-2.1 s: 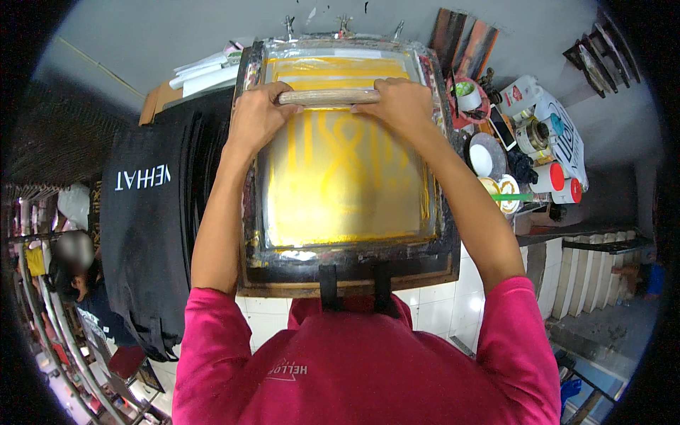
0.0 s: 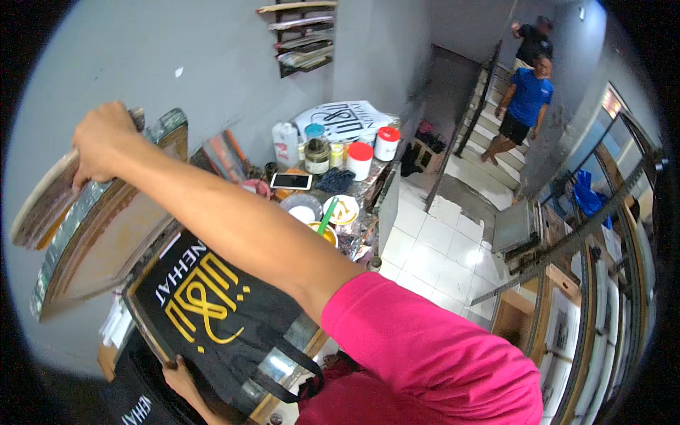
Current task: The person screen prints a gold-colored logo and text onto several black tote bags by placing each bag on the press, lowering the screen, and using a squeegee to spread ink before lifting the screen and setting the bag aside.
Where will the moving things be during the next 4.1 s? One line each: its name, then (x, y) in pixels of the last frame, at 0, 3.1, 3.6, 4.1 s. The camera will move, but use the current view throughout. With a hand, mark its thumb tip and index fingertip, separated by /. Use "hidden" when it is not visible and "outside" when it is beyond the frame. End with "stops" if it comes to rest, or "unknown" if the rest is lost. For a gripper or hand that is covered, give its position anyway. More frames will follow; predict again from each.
black tote bag: (133, 404) (247, 293) (244, 290) (236, 280)
left hand: (177, 357)/(171, 361) (250, 226)/(212, 214) (249, 220)/(209, 213) (211, 214)/(185, 209)

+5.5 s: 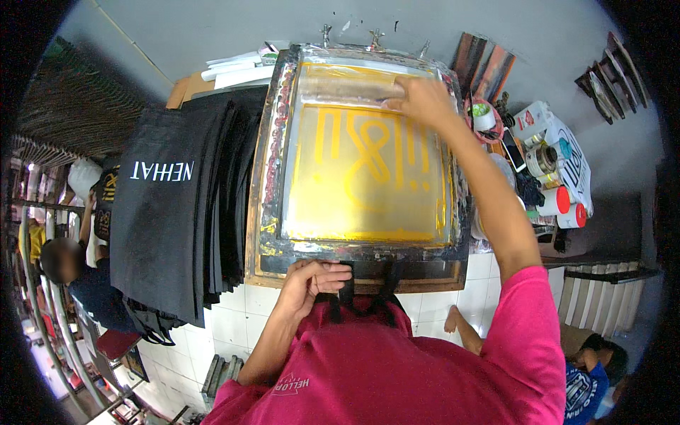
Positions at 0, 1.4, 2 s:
wooden squeegee: (367, 91) (356, 209) (365, 239)
left hand: (324, 267)/(338, 263) (318, 216)/(318, 197) (306, 259)/(269, 225)
right hand: (385, 108)/(400, 89) (381, 217)/(405, 205) (402, 242)/(405, 231)

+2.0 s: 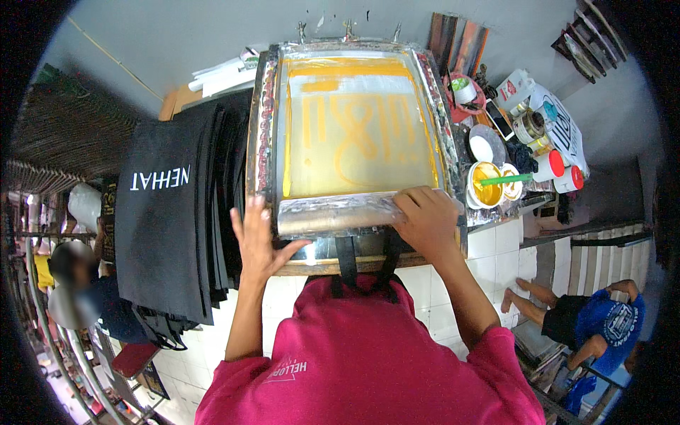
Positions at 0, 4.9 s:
left hand: (307, 243)/(265, 207) (418, 65)/(391, 43)

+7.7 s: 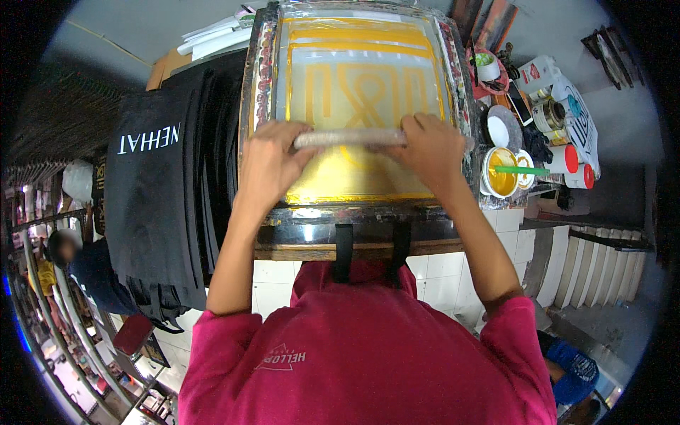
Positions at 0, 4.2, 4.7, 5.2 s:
black tote bag: (152, 191) (363, 124) (364, 122) (392, 119)
left hand: (315, 149)/(305, 130) (440, 86)/(408, 33) (442, 82)/(405, 30) (448, 31)/(406, 2)

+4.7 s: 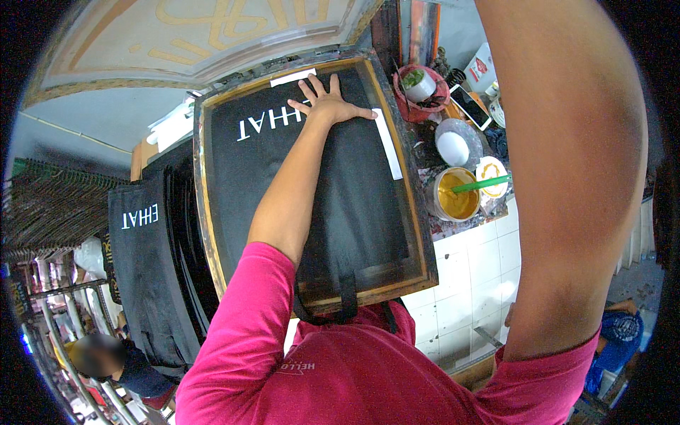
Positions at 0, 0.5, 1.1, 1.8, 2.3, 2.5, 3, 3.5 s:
wooden squeegee: hidden hidden (291, 227) (301, 190) (270, 84) (271, 98) (272, 158) (300, 263)
left hand: (376, 119)/(331, 76) (333, 81)/(301, 59) (282, 289)/(294, 286) (283, 300)/(295, 289) (273, 295)/(292, 292) (234, 185)/(225, 169) (243, 177)/(235, 162) (260, 284)/(256, 266)

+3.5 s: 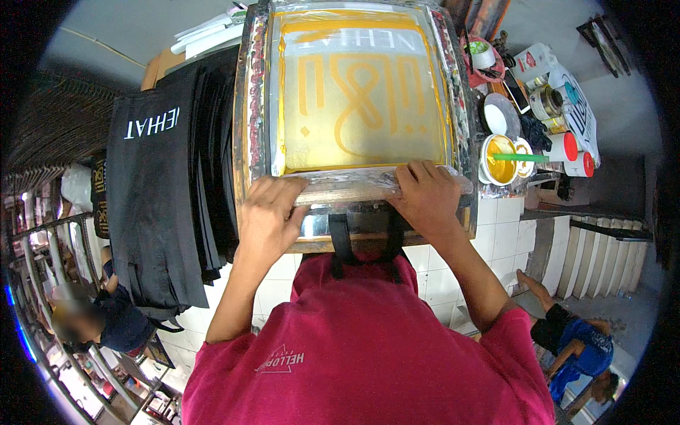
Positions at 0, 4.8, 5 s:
black tote bag: (154, 186) (361, 113) (381, 112)
left hand: (300, 206)/(304, 182) (439, 68)/(399, 18) (447, 34)/outside

